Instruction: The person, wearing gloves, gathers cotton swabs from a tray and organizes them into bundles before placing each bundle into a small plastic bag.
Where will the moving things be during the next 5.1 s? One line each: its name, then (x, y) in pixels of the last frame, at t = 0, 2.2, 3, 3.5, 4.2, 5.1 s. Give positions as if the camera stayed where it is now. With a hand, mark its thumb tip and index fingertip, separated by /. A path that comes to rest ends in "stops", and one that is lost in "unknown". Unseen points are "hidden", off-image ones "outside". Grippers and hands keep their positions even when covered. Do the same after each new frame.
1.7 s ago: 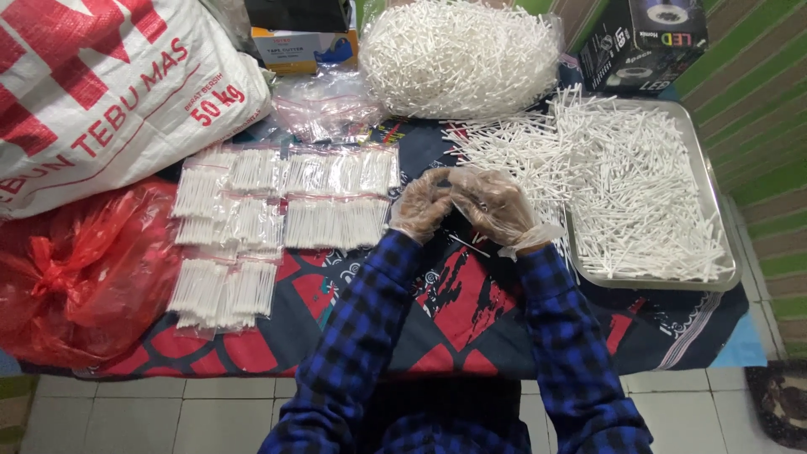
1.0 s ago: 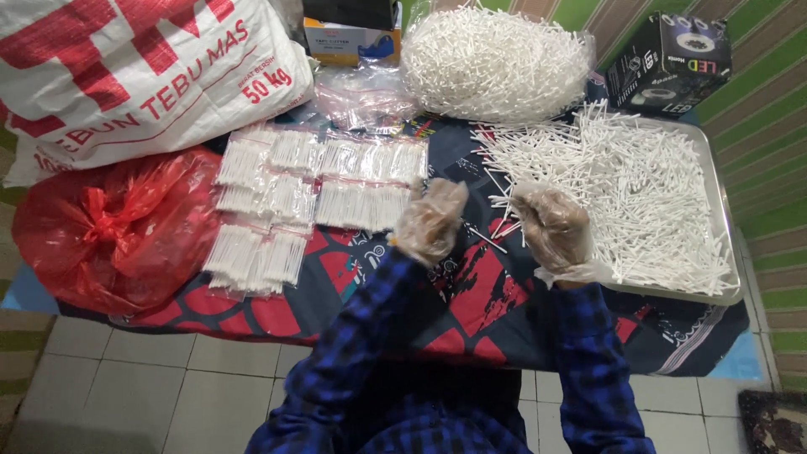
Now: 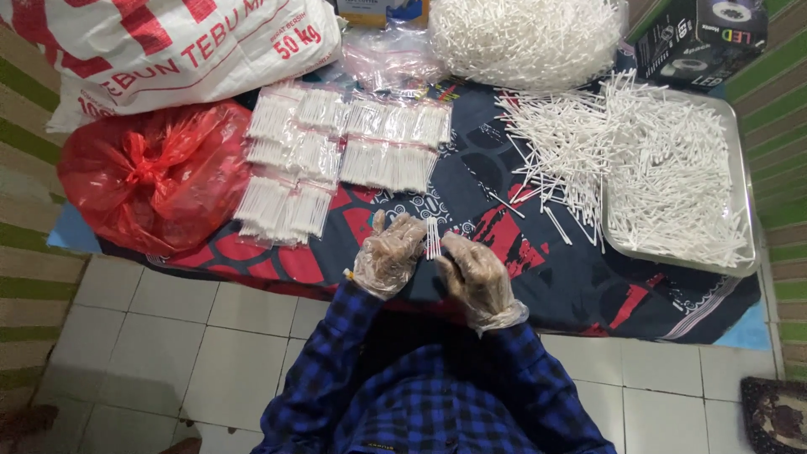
small bundle of white cotton swabs: (432, 238) hidden (430, 263) stops
small bundle of white cotton swabs: hidden (614, 150) (501, 157) (500, 162) (478, 149) (470, 141)
left hand: (427, 245)/(428, 229) (503, 197)/(508, 190) (507, 151)/(504, 156) (519, 159)/(512, 166) (483, 134)/(485, 135) (473, 131)/(473, 131)
right hand: (434, 259)/(441, 241) (579, 155)/(590, 154) (501, 175)/(500, 167) (523, 156)/(525, 144) (519, 161)/(520, 161) (496, 178)/(488, 170)

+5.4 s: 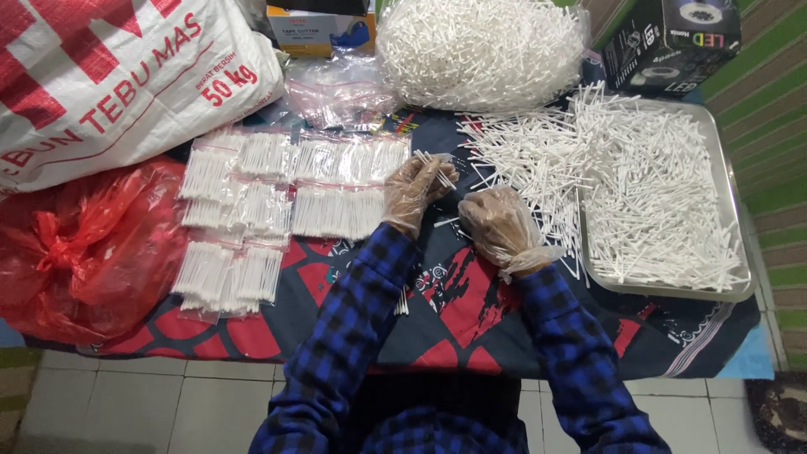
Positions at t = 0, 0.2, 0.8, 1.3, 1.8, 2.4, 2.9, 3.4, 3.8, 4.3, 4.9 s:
small bundle of white cotton swabs: (436, 172) (438, 173) (465, 188) (470, 190) (458, 184) (463, 189) (471, 195) (472, 199) (473, 198) (468, 199) (464, 252)
left hand: (437, 161)/(439, 160) (442, 164)/(441, 161) (475, 190)/(475, 183) (469, 190)/(469, 183) (465, 187)/(468, 179) (466, 191)/(466, 186) (476, 203)/(481, 197) (474, 204)/(480, 198) (476, 207)/(484, 197) (478, 208)/(480, 179) (422, 229)/(428, 210)
right hand: (470, 212)/(462, 210) (475, 217)/(475, 214) (471, 206)/(471, 207) (484, 195)/(478, 181) (474, 233)/(481, 220) (483, 217)/(484, 213) (482, 196)/(482, 184) (478, 195)/(485, 189) (493, 193)/(479, 175) (477, 203)/(474, 185) (475, 226)/(468, 216)

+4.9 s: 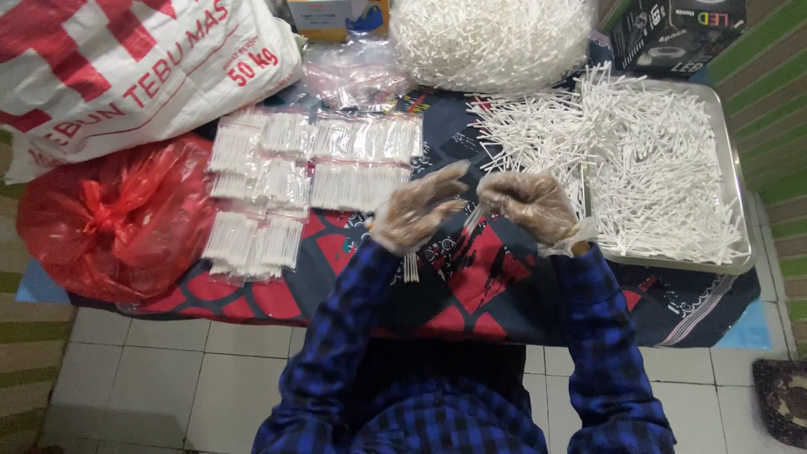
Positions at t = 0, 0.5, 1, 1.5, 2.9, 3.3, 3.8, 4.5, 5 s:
small bundle of white cotton swabs: (411, 266) (411, 266) (407, 258) (410, 257) (424, 251) stops
small bundle of white cotton swabs: (475, 217) (420, 255) (415, 256) (417, 255) hidden hidden hidden hidden hidden
small bundle of white cotton swabs: hidden hidden hidden hidden (545, 135) (542, 127) (481, 134) (478, 144) (495, 161)
left hand: (435, 200)/(441, 181) (403, 242)/(406, 230) (404, 250)/(407, 234) (405, 247)/(405, 231) (477, 153)/(478, 154) (487, 137)/(485, 137) (485, 141)/(479, 134) (485, 147)/(481, 139) (500, 168)/(504, 163)
right hand: (486, 192)/(480, 182) (419, 240)/(413, 232) (410, 283)/(410, 247) (412, 282)/(414, 255) (530, 142)/(538, 136) (526, 125)/(529, 132) (489, 149)/(481, 142) (500, 141)/(504, 134) (492, 149)/(497, 141)

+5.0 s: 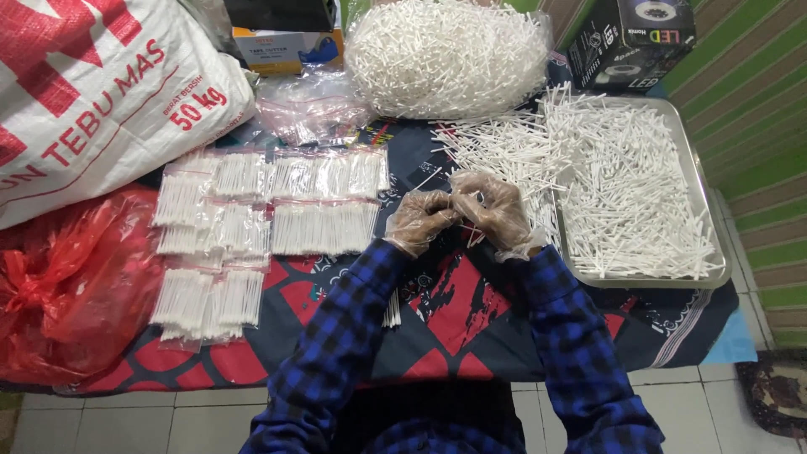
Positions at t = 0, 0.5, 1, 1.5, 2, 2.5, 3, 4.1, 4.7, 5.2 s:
small bundle of white cotton swabs: (456, 206) (452, 203) (451, 205) (453, 209) (452, 211) (450, 204) (435, 188) (421, 178) (423, 185) (416, 182)
left hand: (462, 212)/(465, 206) (461, 211)/(459, 204) (463, 207)/(465, 200) (460, 209)/(458, 200) (459, 214)/(460, 209) (461, 208)/(459, 198) (451, 187)/(444, 179) (428, 182)/(424, 170) (436, 188)/(432, 178) (426, 181)/(422, 174)
right hand: (452, 195)/(456, 187) (454, 185)/(456, 177) (451, 193)/(454, 179) (458, 187)/(460, 166) (448, 198)/(451, 186) (474, 175)/(482, 166) (448, 197)/(449, 197) (444, 193)/(444, 184) (439, 205)/(436, 200) (461, 231)/(464, 228)

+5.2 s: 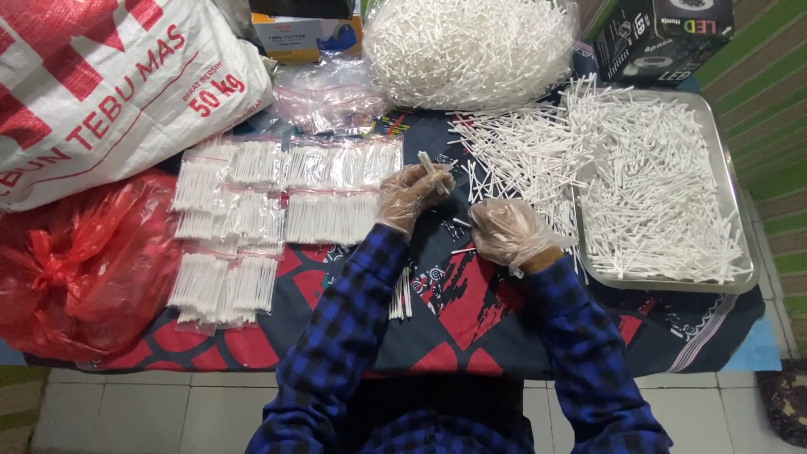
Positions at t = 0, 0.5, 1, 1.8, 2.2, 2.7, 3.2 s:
small bundle of white cotton swabs: (434, 173) (470, 190) (471, 191) (465, 191) (459, 190) (430, 291) (412, 288)
left hand: (445, 173)/(440, 165) (466, 192)/(469, 186) (468, 195)/(475, 191) (473, 198)/(477, 181) (464, 212)/(474, 172) (386, 267)/(385, 248) (393, 296)/(393, 273)
right hand: (478, 224)/(481, 222) (473, 194)/(472, 185) (479, 182)/(476, 181) (472, 193)/(464, 170) (470, 197)/(467, 187) (433, 266)/(427, 257) (415, 285)/(409, 259)

